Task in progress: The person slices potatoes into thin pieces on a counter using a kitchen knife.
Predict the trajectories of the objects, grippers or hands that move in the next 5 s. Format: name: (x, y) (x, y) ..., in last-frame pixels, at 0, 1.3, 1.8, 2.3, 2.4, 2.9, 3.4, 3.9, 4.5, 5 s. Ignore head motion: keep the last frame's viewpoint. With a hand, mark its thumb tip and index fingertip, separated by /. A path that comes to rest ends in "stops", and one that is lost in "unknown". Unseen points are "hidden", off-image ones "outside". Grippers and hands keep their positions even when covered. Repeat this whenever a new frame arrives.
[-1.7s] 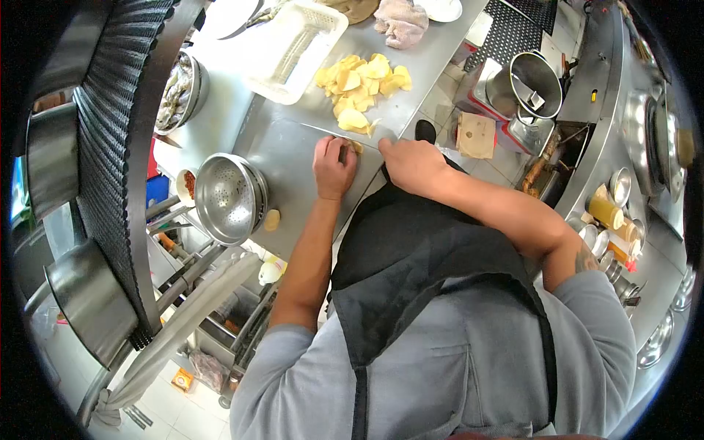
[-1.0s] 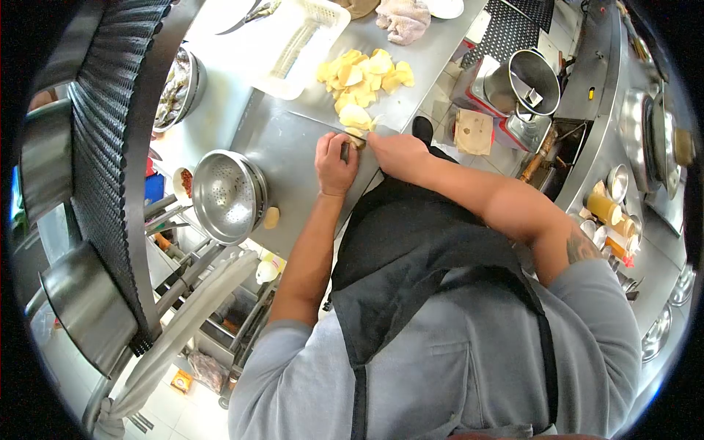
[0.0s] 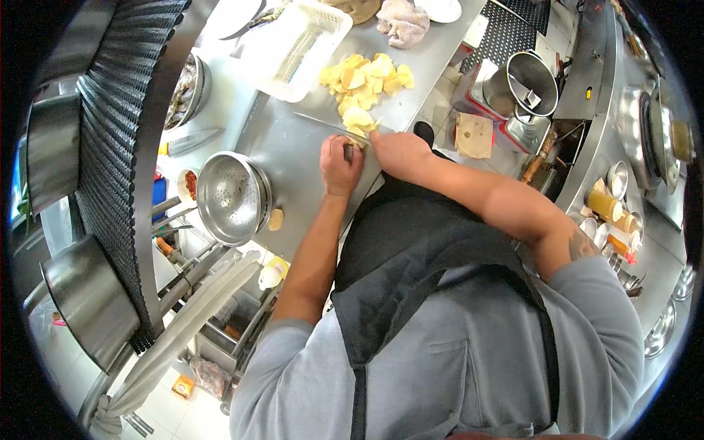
kitchen knife with orange handle: (345, 132) (357, 142) (346, 136) (345, 136) (346, 134) (351, 141) (347, 140) (345, 137) (356, 133) (353, 132)
peeled potato piece: (354, 143) (355, 148) (353, 146) (356, 151) (357, 152) (355, 152) (351, 149) (353, 152) (347, 150) (355, 170)
right hand: (384, 151)/(383, 145) (393, 161)/(394, 155) (383, 155)/(382, 149) (380, 156)/(378, 148) (383, 156)/(379, 145) (388, 164)/(386, 153) (382, 161)/(381, 155) (378, 156)/(379, 148) (387, 154)/(387, 147) (390, 152)/(389, 142)

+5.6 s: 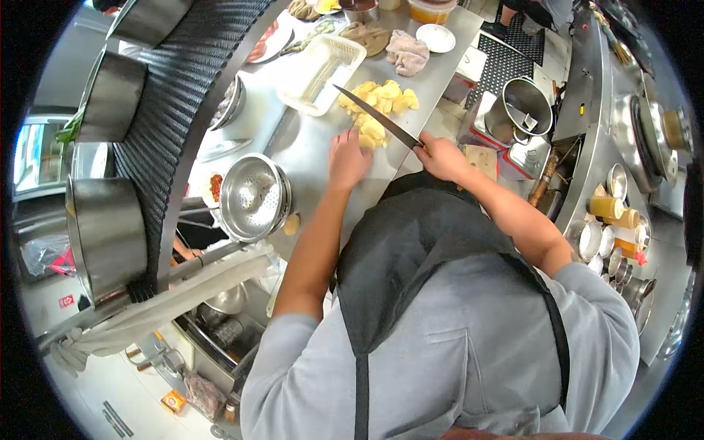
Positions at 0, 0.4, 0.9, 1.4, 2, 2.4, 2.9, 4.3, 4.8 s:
kitchen knife with orange handle: (396, 130) (431, 131) (442, 140) (433, 137) (430, 136) (424, 129) (415, 142) (378, 151) (372, 155)
peeled potato piece: (368, 166) (368, 166) hidden hidden hidden (357, 167) (357, 166) (364, 154) (364, 152)
left hand: (366, 154)/(355, 136) (363, 145)/(356, 134) (369, 176)/(357, 161) (364, 177)/(358, 171) (361, 169)/(359, 156) (362, 167)/(363, 159) (356, 167)/(362, 160) (364, 161)/(360, 155) (363, 160)/(361, 156)
right hand: (416, 152)/(420, 148) (445, 154)/(450, 150) (451, 158)/(458, 156) (446, 159)/(454, 157) (442, 157)/(451, 153) (441, 152)/(453, 149) (433, 160)/(442, 153) (411, 168)/(411, 162) (401, 170)/(402, 166)

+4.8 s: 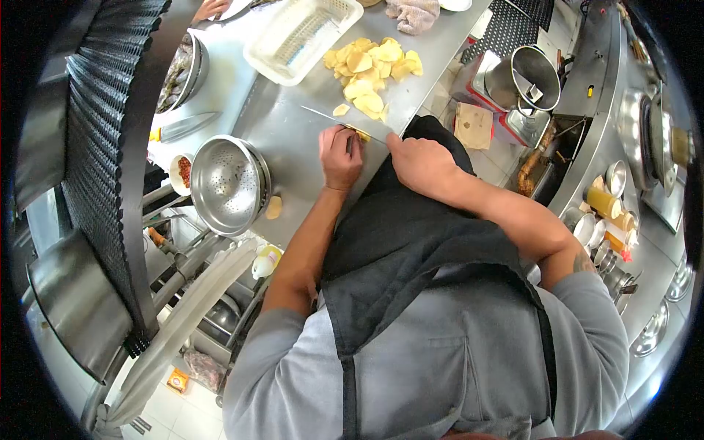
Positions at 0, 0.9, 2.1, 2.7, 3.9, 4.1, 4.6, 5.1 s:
kitchen knife with orange handle: (366, 134) (366, 135) (362, 132) (361, 135) (359, 125) (357, 128) (387, 140) (373, 131)
right hand: (402, 155)/(402, 148) (401, 158)/(403, 155) (398, 158)/(399, 151) (397, 160)/(398, 155) (397, 143)/(394, 132) (395, 145)/(390, 134) (423, 159)/(422, 150) (402, 148)/(405, 141)

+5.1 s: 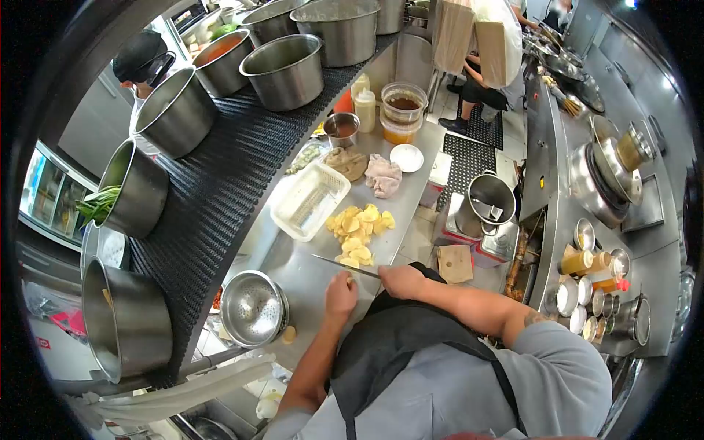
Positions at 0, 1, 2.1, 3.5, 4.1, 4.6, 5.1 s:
left hand: (352, 283)/(348, 272) (345, 282)/(342, 276) (346, 279)/(343, 275) (342, 289)/(339, 282) (340, 293)/(335, 285) (353, 297)/(348, 292) (352, 293)/(350, 292)

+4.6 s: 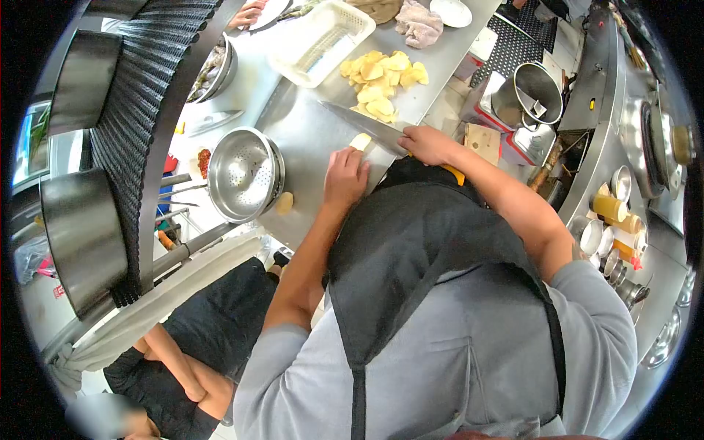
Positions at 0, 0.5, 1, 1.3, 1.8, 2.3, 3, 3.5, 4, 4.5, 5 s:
kitchen knife with orange handle: (384, 133) (385, 138) (392, 142) (401, 147) (397, 150) (395, 159) (397, 160) (384, 160) (387, 160) (379, 164) (375, 163)
peeled potato piece: (360, 143) (363, 146) (362, 146) (362, 148) (379, 173) (379, 172) (377, 172) (375, 175) (370, 170) (368, 175) (374, 175)
left hand: (366, 161)/(361, 154) (365, 156)/(362, 154) (366, 157)/(364, 155) (365, 158)/(362, 156) (381, 184)/(378, 182) (381, 182)/(378, 182) (381, 183)/(378, 184) (379, 183)/(375, 184) (376, 179)/(372, 179) stops
right hand: (398, 140)/(407, 141) (401, 144)/(411, 150) (407, 146)/(418, 154) (417, 151)/(430, 160) (412, 156)/(422, 162) (408, 163)/(416, 169) (409, 166)/(423, 171) (399, 167)/(410, 167) (401, 168)/(412, 169) (389, 167)/(399, 167) (386, 168)/(396, 168)

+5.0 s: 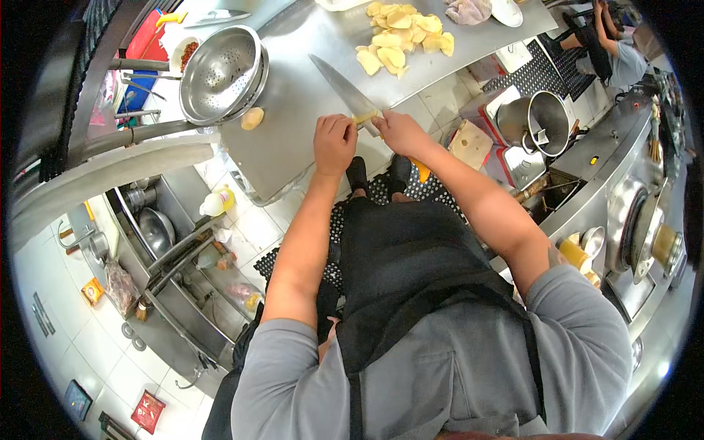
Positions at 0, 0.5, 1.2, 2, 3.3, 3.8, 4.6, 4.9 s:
kitchen knife with orange handle: (364, 109) (363, 109) (353, 91) (383, 104) (379, 109) (374, 106) (371, 106) (367, 105)
left hand: (352, 125)/(351, 122) (353, 122)/(351, 121) (362, 110)/(358, 104) (357, 122)/(358, 110) (359, 121)/(360, 113) (354, 124)/(352, 119) stops
right hand: (374, 118)/(382, 123) (375, 121)/(384, 129) (361, 120)/(370, 123) (395, 120)/(406, 129) (385, 125)/(396, 135) (384, 123)/(394, 132) (378, 123)/(389, 133) (373, 123)/(385, 132)

